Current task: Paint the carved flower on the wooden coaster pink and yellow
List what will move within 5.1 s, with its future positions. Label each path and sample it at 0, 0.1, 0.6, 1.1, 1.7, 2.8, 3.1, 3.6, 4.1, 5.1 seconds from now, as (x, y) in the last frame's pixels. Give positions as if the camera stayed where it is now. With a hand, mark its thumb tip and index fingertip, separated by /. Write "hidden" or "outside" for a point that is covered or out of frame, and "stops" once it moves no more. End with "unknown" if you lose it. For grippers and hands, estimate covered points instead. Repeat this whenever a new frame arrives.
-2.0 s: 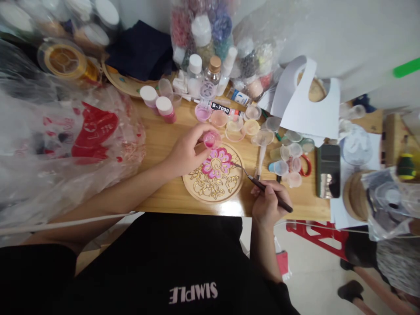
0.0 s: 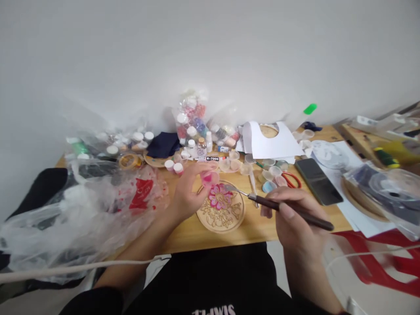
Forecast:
small cup of pink paint: (209, 179) (211, 179) (231, 185) (229, 189) (210, 179) stops
palette knife with dark handle: (272, 205) (275, 207) (283, 201) (272, 201) (265, 207) (258, 206) stops
left hand: (209, 180)/(211, 172) (211, 179)/(215, 170) (228, 185)/(242, 177) (232, 191)/(234, 183) (211, 184)/(210, 173) stops
right hand: (278, 203)/(274, 201) (272, 205)/(272, 199) (275, 197)/(275, 200) (273, 199)/(273, 198) (264, 204)/(262, 204) (257, 204)/(255, 205) stops

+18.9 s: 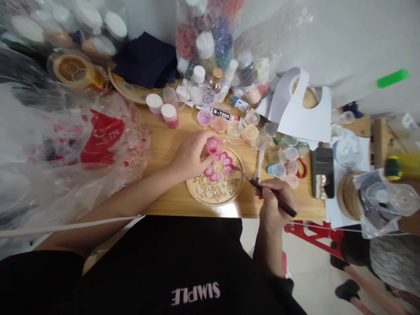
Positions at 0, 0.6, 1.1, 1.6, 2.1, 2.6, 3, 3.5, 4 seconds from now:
palette knife with dark handle: (262, 190) (264, 191) (265, 191) (264, 191) (264, 192) (264, 193) (264, 192) (264, 191) (285, 195)
right hand: (264, 187)/(259, 188) (267, 189)/(261, 190) (267, 188)/(262, 190) (266, 189)/(262, 190) (266, 189)/(261, 191) (264, 190)/(260, 192) (266, 189)/(262, 191) (264, 189)/(259, 191) (290, 193)/(284, 195)

